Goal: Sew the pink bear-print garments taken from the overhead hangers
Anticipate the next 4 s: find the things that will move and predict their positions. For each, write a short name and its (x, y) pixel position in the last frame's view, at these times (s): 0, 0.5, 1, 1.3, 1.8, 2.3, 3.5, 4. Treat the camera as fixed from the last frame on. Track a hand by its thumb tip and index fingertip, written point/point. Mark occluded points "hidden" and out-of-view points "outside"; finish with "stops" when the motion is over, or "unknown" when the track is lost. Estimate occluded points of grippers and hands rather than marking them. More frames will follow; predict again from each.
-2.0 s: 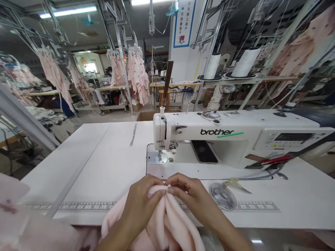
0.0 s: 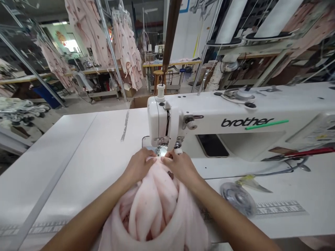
pink bear-print fleece garment: (155, 209) (155, 209) (158, 196) (159, 191) (156, 199) (155, 209) (156, 212) (157, 217)
left hand: (154, 158)/(156, 159) (155, 153)/(155, 156) (153, 153)/(155, 154) (153, 153)/(156, 152) (153, 152)/(155, 153) (152, 150)/(153, 152) (153, 150)/(155, 150) (152, 149)/(155, 148)
right hand: (166, 158)/(168, 164) (166, 153)/(167, 156) (167, 152)/(167, 157) (168, 153)/(167, 156) (167, 153)/(168, 155) (167, 151)/(168, 154) unknown

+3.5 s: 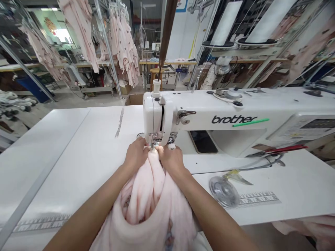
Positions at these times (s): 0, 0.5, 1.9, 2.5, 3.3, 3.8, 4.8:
pink bear-print fleece garment: (148, 206) (148, 207) (149, 205) (152, 206) (151, 202) (149, 198) (149, 202)

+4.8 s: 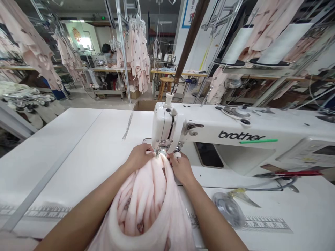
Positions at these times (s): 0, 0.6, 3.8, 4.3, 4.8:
pink bear-print fleece garment: (147, 209) (148, 199) hidden hidden hidden
right hand: (169, 149)/(168, 159) (163, 157)/(164, 157) unknown

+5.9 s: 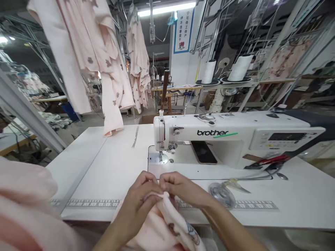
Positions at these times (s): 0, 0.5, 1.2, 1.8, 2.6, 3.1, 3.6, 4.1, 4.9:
pink bear-print fleece garment: (160, 227) (157, 217) (159, 197) (160, 196) (162, 188) (160, 196) (162, 196) (161, 199) (160, 194)
left hand: (158, 193)/(164, 199) (154, 183)/(157, 177) (158, 161)/(159, 163) (158, 157)/(160, 160) (157, 156)/(159, 158) (157, 155)/(157, 157) (157, 154)/(156, 156) (157, 154)/(158, 154) (156, 155)/(157, 156)
right hand: (159, 187)/(164, 194) (163, 189)/(162, 193) (167, 162)/(170, 164) (167, 157)/(169, 160) (168, 157)/(169, 161) (169, 156)/(168, 159) (169, 156)/(168, 158) (167, 155)/(167, 158) (173, 154)/(173, 156)

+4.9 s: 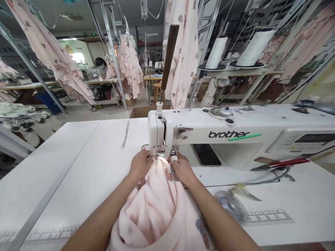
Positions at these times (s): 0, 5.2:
left hand: (150, 159)/(151, 160) (170, 246)/(175, 247)
right hand: (171, 157)/(170, 160) outside/(190, 250)

